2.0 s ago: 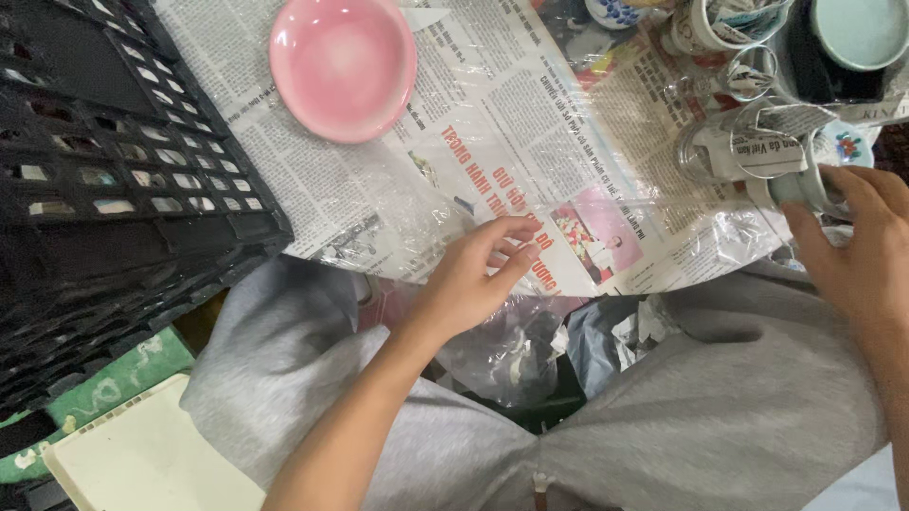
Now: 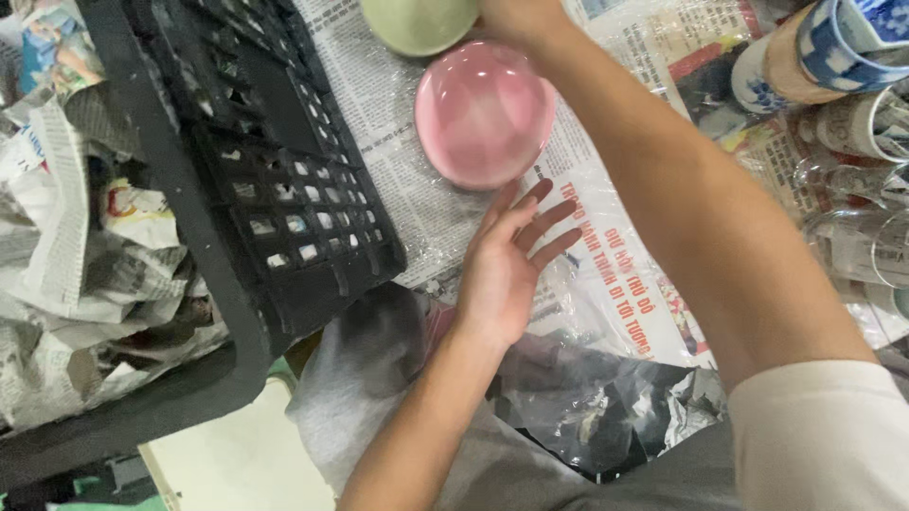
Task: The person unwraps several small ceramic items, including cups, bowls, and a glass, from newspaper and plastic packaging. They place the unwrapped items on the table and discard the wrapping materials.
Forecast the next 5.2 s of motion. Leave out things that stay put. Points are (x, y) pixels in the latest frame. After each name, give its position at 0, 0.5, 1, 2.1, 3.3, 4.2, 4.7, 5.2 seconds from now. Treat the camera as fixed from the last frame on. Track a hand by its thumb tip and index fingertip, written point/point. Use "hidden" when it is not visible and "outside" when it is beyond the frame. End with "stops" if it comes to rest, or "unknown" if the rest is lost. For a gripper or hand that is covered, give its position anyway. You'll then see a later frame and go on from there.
tall clear ribbed glass: hidden hidden hidden (578, 10) (678, 311) (662, 301) (658, 298) (648, 299)
large newspaper wrapping sheet: hidden hidden hidden (578, 10) (683, 309) (674, 302) (668, 306) (659, 315)
left hand: (532, 210)/(527, 175) (533, 206)/(538, 171) (590, 218)/(613, 188) (589, 220)/(572, 171) (674, 334)/(674, 252) (673, 338)/(657, 242) (657, 332)/(652, 231) (664, 336)/(640, 229)
right hand: outside/(468, 14) outside/(495, 10) (603, 33)/(617, 30) (625, 53)/(636, 25) (699, 340)/(720, 300) (774, 344)/(766, 327) (752, 403)/(739, 399) (691, 471)/(673, 460)

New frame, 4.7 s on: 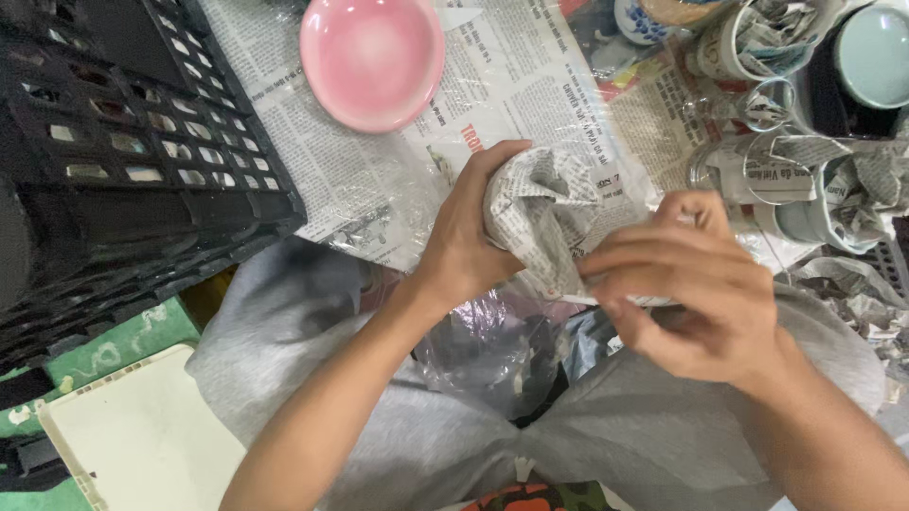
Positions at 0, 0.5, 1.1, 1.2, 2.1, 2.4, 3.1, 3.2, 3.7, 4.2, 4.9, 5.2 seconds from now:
tall clear ribbed glass: (540, 213) (533, 216) (531, 223) (531, 224) (537, 277) (518, 289) (515, 269) (508, 267) (517, 266) (537, 262) (687, 132) (692, 123)
large newspaper wrapping sheet: (543, 216) (533, 224) (531, 237) (531, 238) (516, 282) (439, 309) (440, 238) (427, 239) (415, 241) (438, 227) (453, 199) (459, 214)
left hand: (545, 250)/(524, 142) (550, 252)/(519, 146) (537, 271)/(529, 158) (534, 265)/(530, 159) (530, 279)/(552, 254) (500, 262)/(517, 244) (375, 253)/(400, 239) (372, 252)/(397, 238) (370, 234)/(396, 218) (400, 231)/(429, 218) (446, 228)/(459, 212) (456, 240)/(436, 197)
right hand: (613, 295)/(603, 293) (558, 364)/(540, 355) (563, 290)/(552, 266) (565, 285)/(559, 264) (602, 303)/(580, 251) (586, 303)/(588, 253) (711, 277)/(708, 305) (670, 265)/(656, 277) (594, 252)/(573, 199) (583, 288)/(583, 273) (662, 185)/(675, 175) (674, 183)/(684, 167)

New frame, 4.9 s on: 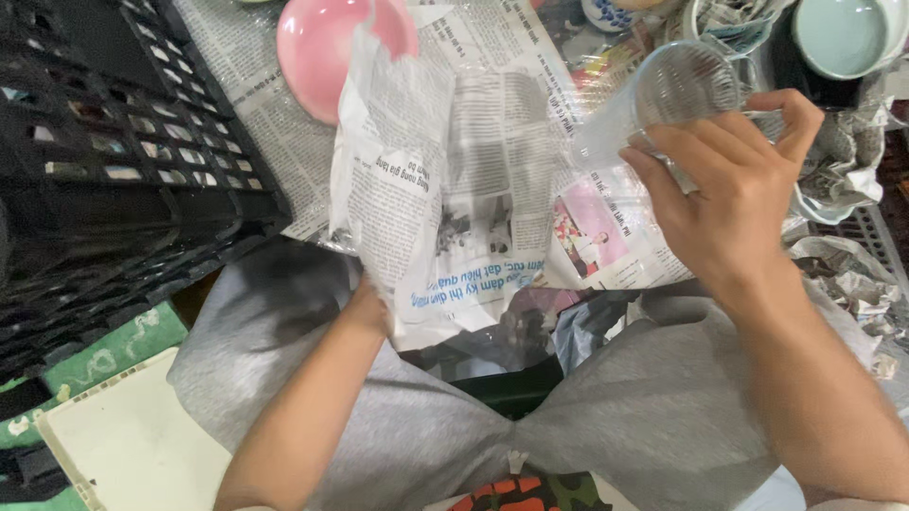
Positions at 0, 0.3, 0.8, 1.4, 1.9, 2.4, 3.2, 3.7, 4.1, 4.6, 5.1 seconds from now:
large newspaper wrapping sheet: (440, 192) (446, 206) (475, 215) (468, 208) (485, 197) (484, 228) (497, 286) (525, 301) (490, 254) (734, 122) (656, 101)
left hand: (434, 220)/(448, 205) (444, 231)/(423, 190) (469, 210)/(377, 112) (426, 197)/(434, 163) (449, 248)/(441, 164) (427, 224)/(417, 207) (411, 310)/(432, 288) (496, 314)/(519, 314) (476, 224)/(499, 235) (468, 234)/(500, 200) (484, 239)/(499, 207)
right hand: (639, 162)/(651, 151) (651, 160)/(660, 144) (642, 171)/(664, 127) (510, 255)/(508, 221) (511, 235)/(503, 181) (529, 232)/(534, 197) (557, 260)/(552, 254) (564, 271)/(526, 241) (517, 306)/(482, 263) (756, 143)/(738, 123) (678, 77)/(667, 65)

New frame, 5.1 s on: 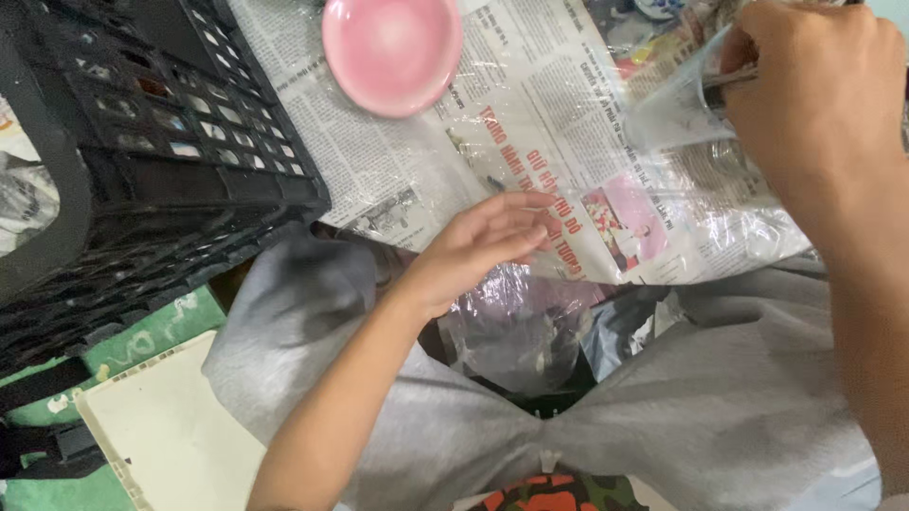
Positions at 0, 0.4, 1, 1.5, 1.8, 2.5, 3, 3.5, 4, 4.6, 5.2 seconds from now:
small dark blue cup: hidden hidden hidden hidden hidden outside outside (509, 157) (531, 195) (527, 203) (538, 221)
small newspaper piece with color photo: hidden hidden hidden hidden hidden outside outside (509, 156) (527, 195) (525, 203) (534, 221)
left hand: (540, 230)/(552, 200) (539, 229)/(552, 197) (533, 230)/(543, 197) (498, 173)/(495, 129) (486, 145)/(491, 115) (481, 138)/(485, 115) (458, 101)/(476, 90) (522, 157)/(481, 106) (531, 188)/(536, 156) (549, 246)/(529, 171) (546, 273)/(544, 180)
right hand: (754, 68)/(744, 55) (737, 68)/(732, 55) (742, 57)/(734, 41) (504, 121)/(511, 88) (505, 98)/(504, 46) outside outside (522, 227)/(552, 134) (565, 216)/(562, 197) (546, 223)/(561, 225) (545, 275)/(549, 250)

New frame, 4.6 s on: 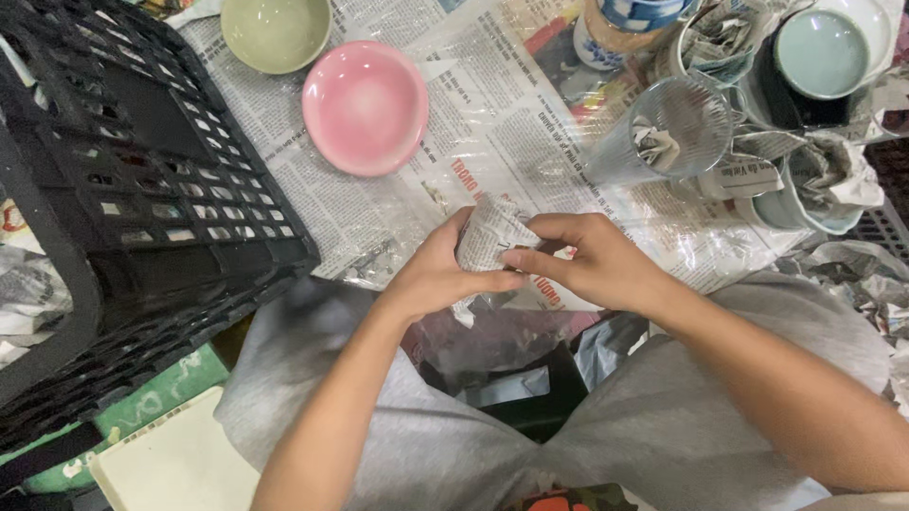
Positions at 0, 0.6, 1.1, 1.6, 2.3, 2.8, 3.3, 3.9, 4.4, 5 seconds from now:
small dark blue cup: (494, 244) (505, 261) (495, 247) (481, 238) (496, 266) (492, 296) (519, 245) (549, 187) (538, 194) (538, 194)
small newspaper piece with color photo: (493, 244) (502, 261) (495, 244) (488, 234) (498, 264) (486, 262) (507, 276) (460, 208) (512, 275) (526, 298)
left hand: (517, 284)/(496, 212) (517, 309)/(509, 221) (512, 291)/(494, 202) (506, 273)/(478, 202) (449, 218)/(483, 204) (422, 203)/(508, 202) (481, 212)/(503, 193) (419, 191)/(415, 171) (459, 249)/(473, 232) (492, 281)/(522, 273)
right hand: (512, 262)/(528, 261) (513, 312)/(518, 285) (519, 283)/(520, 251) (536, 255)/(546, 226) (556, 236)/(538, 226) (527, 274)/(520, 222) (556, 277)/(539, 266) (543, 242)/(540, 223) (564, 268)/(565, 180) (562, 273)/(547, 251)

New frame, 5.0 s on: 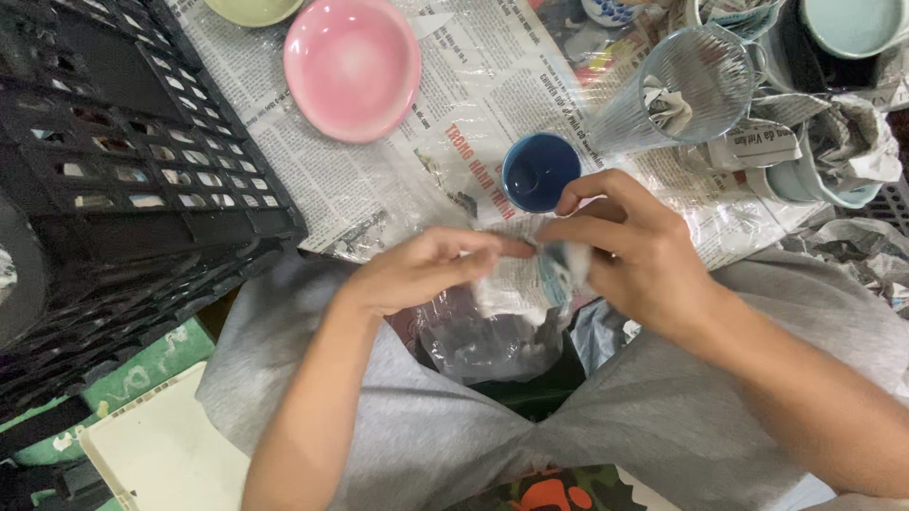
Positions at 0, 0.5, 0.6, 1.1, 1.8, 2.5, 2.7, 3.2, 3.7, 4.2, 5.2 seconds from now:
tall clear ribbed glass: (677, 91) (677, 91) (677, 91) (677, 91) (677, 91) (655, 134) (661, 139) (654, 145) (645, 148) (649, 154) hidden
large newspaper wrapping sheet: (665, 106) (665, 106) (665, 106) (665, 106) (665, 106) (639, 133) (643, 140) (637, 153) (626, 153) (629, 161) hidden
small dark blue cup: (541, 172) (541, 172) (541, 172) (540, 173) (543, 178) (554, 190) (556, 193) (558, 198) (567, 206) (575, 211) outside
small newspaper piece with color photo: (528, 280) (505, 215) (518, 204) (529, 174) (531, 178) (544, 199) (545, 203) (549, 206) (554, 211) (561, 215) outside
left hand: (493, 262)/(525, 254) (492, 218)/(509, 192) (494, 215)/(502, 179) (527, 238)/(508, 150) (530, 224)/(515, 139) (576, 233)/(534, 161) (575, 233)/(540, 159) (577, 241)/(536, 155) (577, 255)/(534, 152) (579, 255)/(544, 155) outside
right hand: (568, 253)/(553, 230) (552, 273)/(515, 237) (566, 243)/(530, 218) (543, 191)/(530, 185) (528, 223)/(536, 183) (643, 199)/(643, 178) (643, 203)/(646, 181) (639, 210)/(643, 191) (619, 257)/(589, 213) (642, 249)/(621, 206) unknown

